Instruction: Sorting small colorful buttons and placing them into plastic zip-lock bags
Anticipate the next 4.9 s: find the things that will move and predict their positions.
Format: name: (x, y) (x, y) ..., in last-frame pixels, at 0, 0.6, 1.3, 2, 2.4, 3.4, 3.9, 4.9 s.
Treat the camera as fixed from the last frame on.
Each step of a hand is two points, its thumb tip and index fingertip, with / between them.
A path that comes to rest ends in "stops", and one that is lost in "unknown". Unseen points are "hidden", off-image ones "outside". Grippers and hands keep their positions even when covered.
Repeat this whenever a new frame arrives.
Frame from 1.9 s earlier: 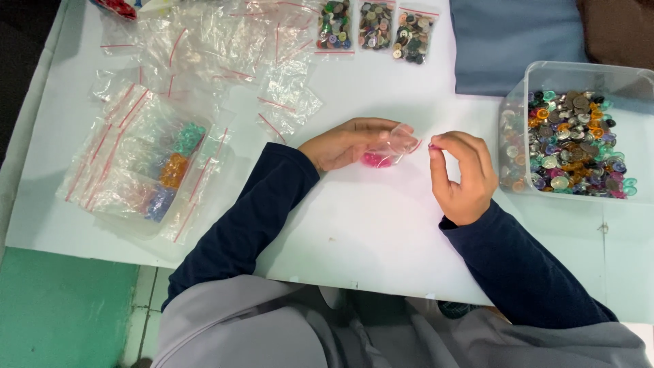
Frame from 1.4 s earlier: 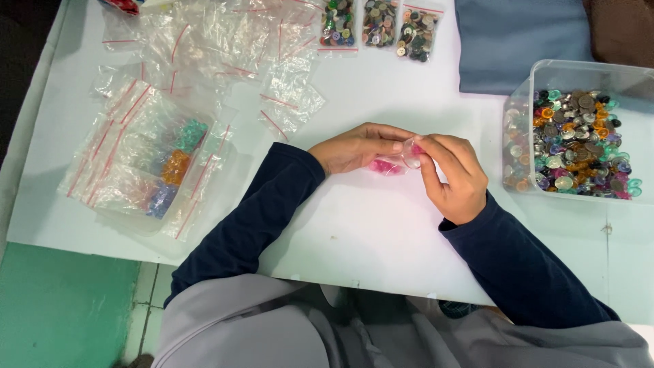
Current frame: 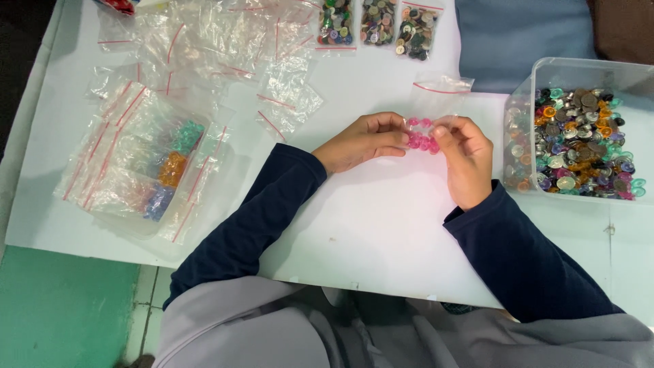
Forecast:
clear zip-lock bag of pink buttons: (431, 116) (414, 111) (415, 109) (416, 107) (421, 107) (424, 115) (421, 122) (415, 118)
right hand: (438, 127)/(436, 124) (440, 127)/(434, 130) (437, 131)/(434, 119) (419, 141)/(429, 118) (423, 138)/(433, 118) (410, 149)/(420, 130) stops

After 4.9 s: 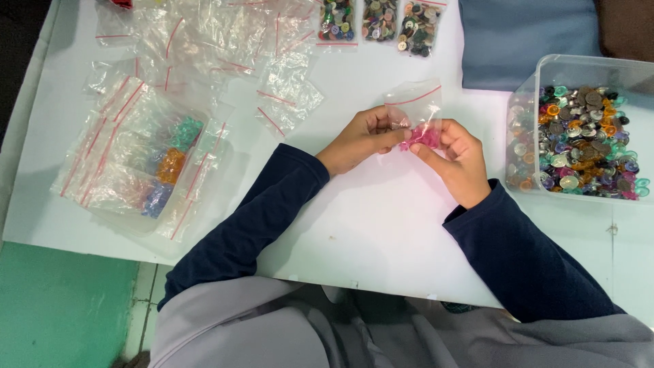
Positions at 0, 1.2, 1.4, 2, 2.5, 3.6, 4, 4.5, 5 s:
clear zip-lock bag of pink buttons: (416, 117) (428, 117) (428, 117) (426, 119) (432, 122) stops
left hand: (406, 136)/(409, 126) (414, 154)/(410, 142) (414, 151)/(412, 144) (416, 152)/(415, 147) (415, 150)/(420, 146) (414, 154)/(417, 151) (422, 151)/(423, 145) (418, 147)/(424, 146) (422, 150)/(424, 142)
right hand: (411, 148)/(421, 133) (424, 137)/(422, 131) (424, 138)/(422, 131) (424, 136)/(418, 133) (424, 142)/(424, 132) (424, 144)/(422, 135) (432, 136)/(427, 131) (432, 135)/(426, 125) (440, 129)/(430, 135)

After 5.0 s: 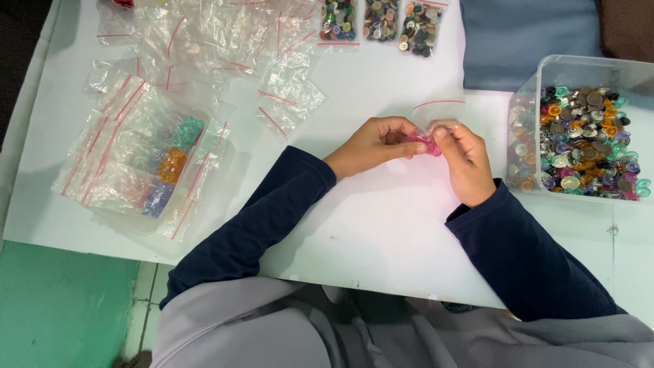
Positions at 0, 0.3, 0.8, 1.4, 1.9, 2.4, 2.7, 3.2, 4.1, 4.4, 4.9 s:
clear zip-lock bag of pink buttons: (433, 125) (441, 121) (436, 117) (438, 123) (439, 125) (445, 128) (445, 126) (440, 125) (418, 125) (422, 116) (429, 106)
left hand: (423, 150)/(424, 142) (419, 146)/(421, 140) (421, 142)/(425, 140) (418, 140)/(428, 135) (420, 145)/(428, 137) (421, 145)/(430, 138) (422, 144)/(429, 139) (422, 152)/(427, 144) (416, 140)/(418, 129) (417, 140)/(419, 129) (414, 126)/(421, 123)
right hand: (441, 129)/(431, 134) (445, 125)/(437, 125) (430, 137)/(432, 131) (424, 140)/(425, 126) (420, 141)/(423, 138) (433, 141)/(438, 136) (432, 137)/(437, 129) (428, 137)/(436, 125) (417, 148)/(428, 126) (416, 149)/(421, 135) (428, 137)/(428, 134)

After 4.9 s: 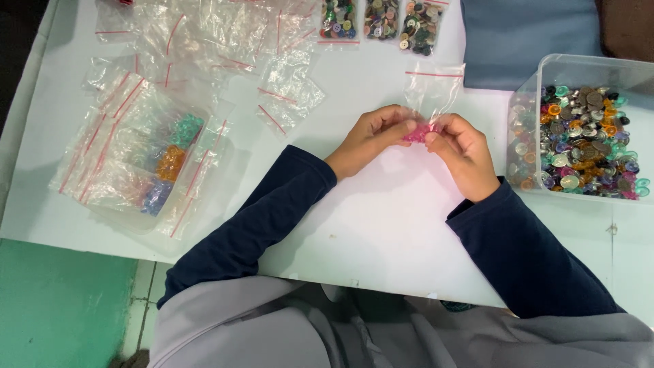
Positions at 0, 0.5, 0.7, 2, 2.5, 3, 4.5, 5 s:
clear zip-lock bag of pink buttons: (429, 104) (433, 107) (435, 105) (441, 109) (437, 111) (422, 112) (404, 147) (412, 148)
left hand: (414, 125)/(422, 121) (419, 129)/(419, 131) (415, 129)/(417, 116) (416, 135)/(417, 129) (415, 137)/(419, 132) (412, 133)/(411, 128) (412, 122)/(416, 127) (408, 112)/(414, 136)
right hand: (428, 136)/(428, 133) (431, 134)/(428, 123) (435, 130)/(431, 127) (418, 145)/(429, 127) (418, 147)/(429, 136) (421, 143)/(428, 130) (431, 135)/(421, 144) (444, 120)/(434, 144)

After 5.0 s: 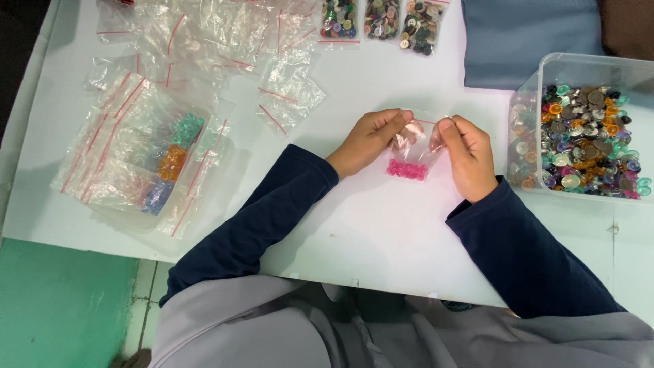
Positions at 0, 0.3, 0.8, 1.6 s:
left hand: (408, 111)/(415, 135) (408, 118)/(403, 140) (414, 123)/(408, 143) (414, 125)/(395, 139)
right hand: (445, 119)/(435, 143) (442, 122)/(427, 147) (435, 125)/(431, 153) (431, 129)/(425, 151)

